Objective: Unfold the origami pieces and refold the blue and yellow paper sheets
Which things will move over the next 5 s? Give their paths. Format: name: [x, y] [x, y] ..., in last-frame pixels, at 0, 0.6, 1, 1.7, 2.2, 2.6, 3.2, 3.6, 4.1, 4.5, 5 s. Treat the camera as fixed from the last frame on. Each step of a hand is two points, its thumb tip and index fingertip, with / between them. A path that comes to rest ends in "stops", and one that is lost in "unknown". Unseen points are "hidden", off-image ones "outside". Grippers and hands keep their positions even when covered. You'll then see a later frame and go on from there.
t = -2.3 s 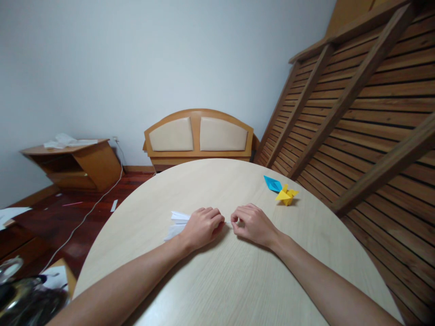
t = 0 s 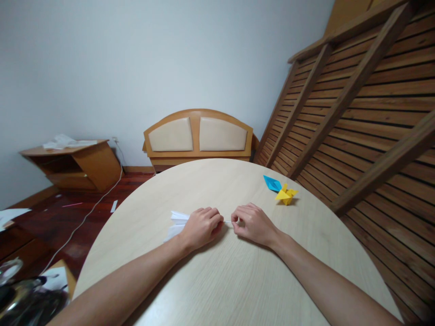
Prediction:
white paper sheet (paper airplane): [178, 224] [181, 220] [184, 220] [227, 220] [226, 219] [225, 218] [224, 217] [226, 197] [235, 193] [235, 193] [246, 188]
left hand: [219, 223]/[220, 224] [218, 221]/[219, 223] [221, 224]/[221, 225] [216, 221]/[218, 222] [215, 221]/[217, 222] [215, 217]/[215, 219] [216, 214]/[217, 216] [216, 217]/[220, 214] [218, 223]/[221, 221] stops
right hand: [237, 222]/[235, 224] [239, 221]/[237, 222] [232, 223]/[231, 225] [240, 219]/[238, 220] [241, 218]/[240, 220] [243, 217]/[241, 219] [239, 220]/[238, 222] [249, 208]/[249, 210] [255, 207]/[256, 210] [250, 209]/[250, 209] [249, 208]/[254, 207]

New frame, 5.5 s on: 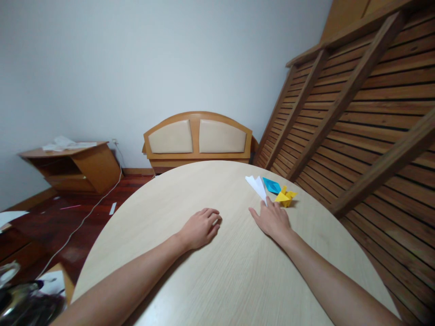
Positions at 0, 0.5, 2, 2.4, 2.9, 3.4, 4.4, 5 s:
white paper sheet (paper airplane): [258, 188] [259, 189] [259, 189] [259, 188] [238, 193] [218, 213] [221, 211] [223, 211]
left hand: [218, 226]/[222, 223] [218, 225]/[223, 219] [220, 230]/[223, 214] [220, 230]/[223, 214] [219, 228]/[222, 211] [213, 214]/[212, 213] [213, 213]/[212, 211] [218, 224]/[217, 222]
right hand: [252, 207]/[262, 204] [245, 212]/[251, 203] [234, 220]/[234, 205] [247, 208]/[254, 198] [240, 214]/[237, 207] [233, 222]/[226, 223] [238, 214]/[231, 209] [241, 211]/[240, 214]

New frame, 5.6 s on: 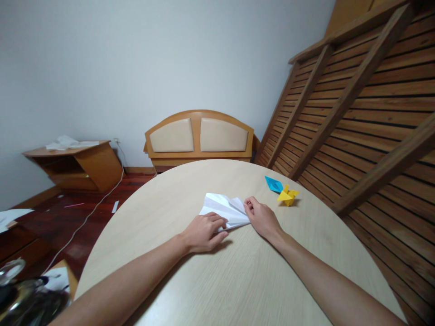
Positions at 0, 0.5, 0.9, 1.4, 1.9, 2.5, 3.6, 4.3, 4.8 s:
white paper sheet (paper airplane): [224, 210] [225, 208] [227, 213] [229, 209] [227, 210] [218, 202] [220, 209] [211, 199] [211, 199]
yellow origami crane: [287, 196] [287, 196] [287, 196] [287, 196] [287, 196] [287, 196] [284, 196] [226, 211] [227, 213]
left hand: [227, 235]/[228, 232] [227, 237]/[237, 228] [234, 256]/[247, 257] [208, 201]/[201, 188] [207, 198]/[207, 202] [199, 192]/[198, 198] [217, 215]/[221, 204] [224, 221]/[225, 205] [226, 225]/[227, 207]
right hand: [245, 205]/[244, 206] [248, 201]/[247, 201] [252, 196]/[251, 197] [254, 192]/[252, 191] [254, 192]/[255, 192] [235, 206]/[234, 207] [288, 191]/[291, 180] [229, 214]/[234, 194] [231, 220]/[234, 191]

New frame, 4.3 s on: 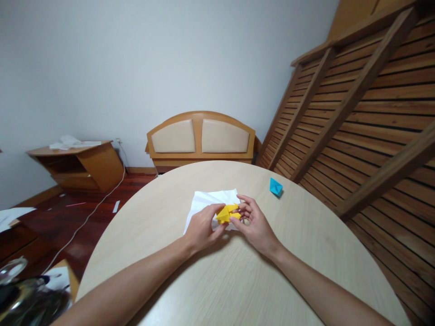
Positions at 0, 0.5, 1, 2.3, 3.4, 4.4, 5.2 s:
yellow origami crane: [228, 214] [229, 216] [230, 216] [229, 213] [226, 204] [227, 209] [226, 213]
left hand: [226, 224]/[226, 207] [227, 228]/[229, 210] [227, 227]/[228, 211] [223, 223]/[226, 209] [222, 213]/[223, 206] [224, 217]/[225, 212] [221, 219]/[226, 217]
right hand: [231, 217]/[236, 196] [233, 223]/[237, 194] [236, 222]/[241, 192] [241, 211]/[250, 187] [225, 224]/[231, 208] [231, 215]/[228, 214] [233, 220]/[232, 217]

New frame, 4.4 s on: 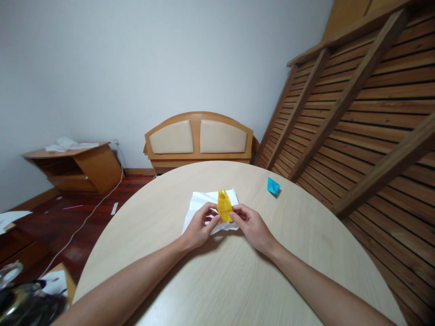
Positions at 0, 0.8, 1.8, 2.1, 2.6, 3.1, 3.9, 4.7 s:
yellow origami crane: [225, 207] [224, 212] [226, 224] [222, 208] stops
left hand: [222, 216]/[223, 211] [219, 218]/[224, 216] [215, 216]/[219, 218] [213, 208]/[216, 208] [221, 210]/[215, 207] [222, 213]/[216, 209] [221, 211]/[215, 207] [219, 214]/[214, 208]
right hand: [228, 213]/[226, 213] [231, 219]/[229, 216] [226, 226]/[223, 213] [231, 217]/[229, 216] [232, 222]/[220, 211] [227, 221]/[226, 219] [234, 214]/[228, 213] [225, 228]/[220, 225]

